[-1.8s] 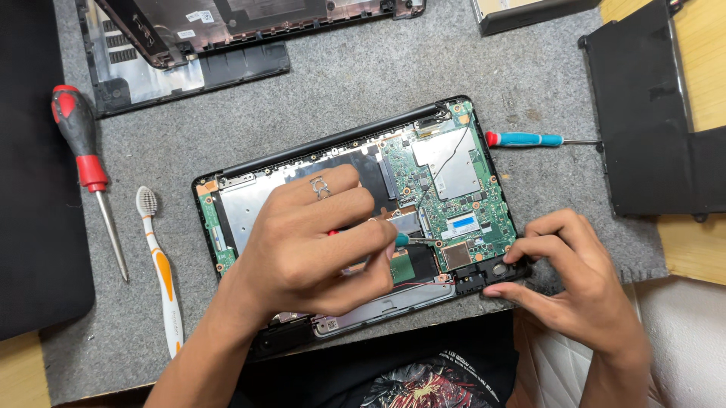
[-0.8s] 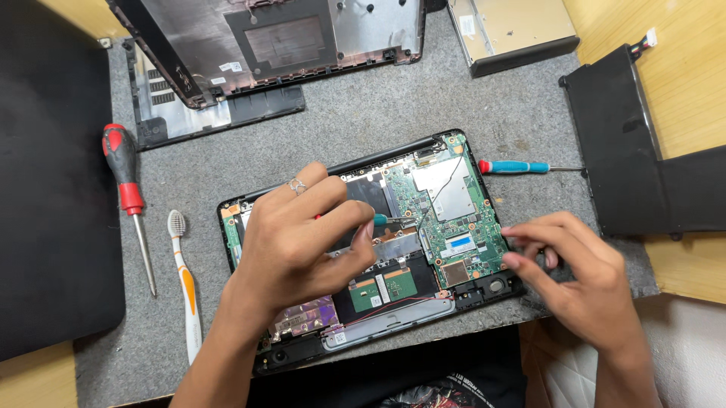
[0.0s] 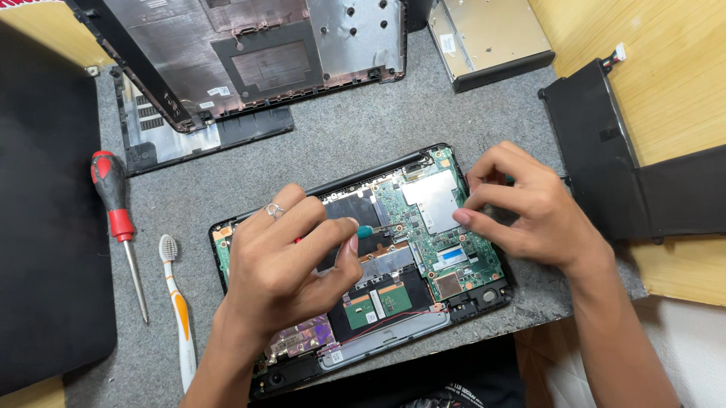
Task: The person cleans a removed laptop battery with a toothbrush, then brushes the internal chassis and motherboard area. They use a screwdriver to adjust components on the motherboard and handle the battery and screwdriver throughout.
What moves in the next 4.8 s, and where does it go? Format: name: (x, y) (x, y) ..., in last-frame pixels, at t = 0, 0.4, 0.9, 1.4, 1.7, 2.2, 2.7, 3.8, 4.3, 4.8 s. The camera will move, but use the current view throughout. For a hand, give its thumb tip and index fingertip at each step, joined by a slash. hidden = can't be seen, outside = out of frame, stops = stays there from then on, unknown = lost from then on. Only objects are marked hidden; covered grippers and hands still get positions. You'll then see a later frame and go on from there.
teal precision screwdriver with red cap: (363, 231) (365, 232) (362, 231) (364, 230) (368, 229) (412, 149) (422, 120) (453, 116) hidden hidden
left hand: (349, 230)/(350, 238) (351, 231)/(351, 242) (348, 230)/(348, 241) (350, 229)/(350, 240) (357, 230)/(353, 237) (419, 161)/(414, 155) (432, 135)/(426, 133) (465, 125)/(476, 123) (456, 140)/(458, 137) (443, 122)/(453, 105)
right hand: (457, 219)/(472, 219) (431, 174)/(416, 164) (441, 167)/(427, 163) (448, 169)/(447, 157) (452, 160)/(447, 151) (452, 166)/(444, 153) (452, 166)/(443, 157) (455, 166)/(450, 161) (454, 166)/(447, 159) (457, 164)/(462, 165)

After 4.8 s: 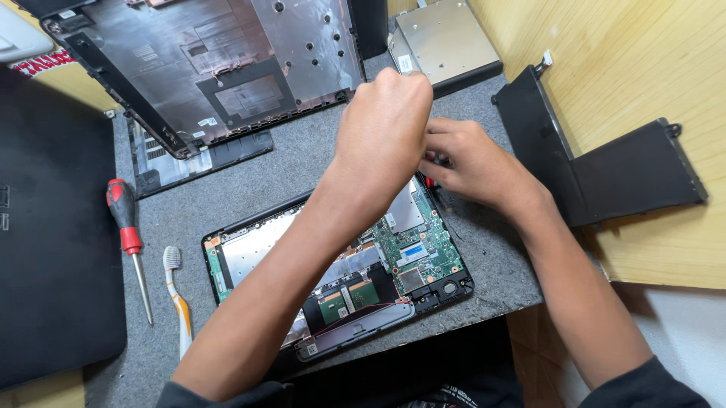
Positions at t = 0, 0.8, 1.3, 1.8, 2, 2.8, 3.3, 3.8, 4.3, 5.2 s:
teal precision screwdriver with red cap: hidden (400, 132) (394, 124) (386, 116) (364, 116) (244, 201) (245, 201) (236, 198) (239, 200) (243, 206)
left hand: (400, 131)/(407, 116) (402, 138)/(425, 131) (426, 112)/(389, 97) (408, 125)/(403, 110) (395, 117)/(382, 111) (247, 188)/(243, 183) (247, 195)/(246, 192) (240, 192)/(238, 190) (245, 197)/(240, 192) (247, 204)/(242, 199)
right hand: (417, 167)/(422, 168) (413, 170)/(407, 165) (412, 170)/(404, 164) (412, 169)/(404, 161) (407, 173)/(402, 166) (405, 172)/(410, 164) (399, 172)/(406, 173) (395, 179)/(396, 179) (404, 167)/(399, 170) (393, 193)/(390, 191)

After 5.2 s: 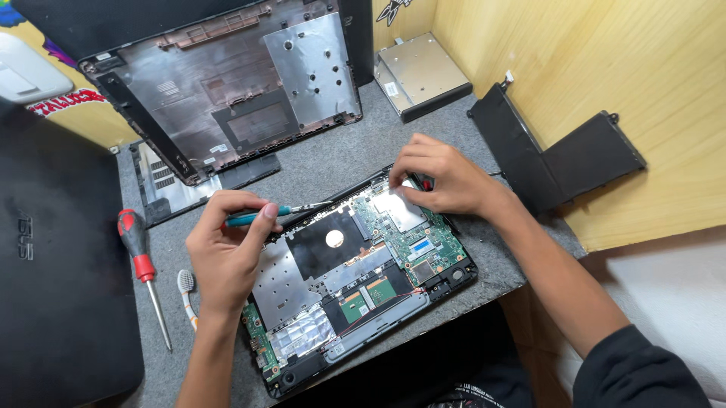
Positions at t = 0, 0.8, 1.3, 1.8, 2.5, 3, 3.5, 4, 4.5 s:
black L-shaped laptop battery: (538, 156) (538, 156) (510, 140) (513, 163) (509, 129) (445, 75) (442, 90) (435, 84) (434, 84)
small blue screwdriver with red cap: hidden (455, 178) (455, 178) (457, 183) (460, 191) stops
right hand: (397, 195)/(395, 193) (570, 235)/(604, 208) (533, 177)/(549, 182) (539, 199)/(558, 205) (541, 166)/(564, 168) (470, 120)/(470, 116) (463, 133)/(444, 126) (447, 134)/(441, 120) (313, 239)/(297, 212)

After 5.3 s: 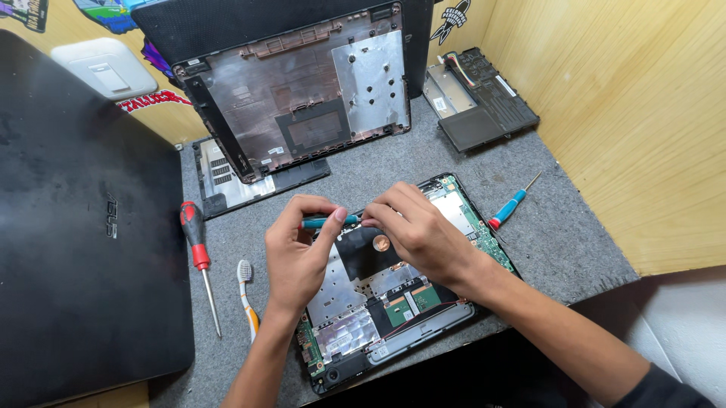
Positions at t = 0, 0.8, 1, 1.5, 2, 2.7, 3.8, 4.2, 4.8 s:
teal precision screwdriver with red cap: (338, 220) (338, 220) (330, 219) (326, 222) (323, 221) (288, 215) (297, 213) stops
left hand: (343, 216)/(338, 215) (338, 217)/(332, 217) (331, 213)/(326, 214) (325, 217)/(323, 216) (322, 215)/(320, 213) (284, 205)/(280, 205) (299, 205)/(294, 209) stops
right hand: (369, 224)/(368, 225) (374, 224)/(366, 224) (373, 223)/(359, 224) (371, 219)/(361, 224) (364, 231)/(359, 233) (401, 199)/(396, 199) (523, 110)/(504, 104) (527, 117)/(500, 97) (528, 120)/(500, 95)

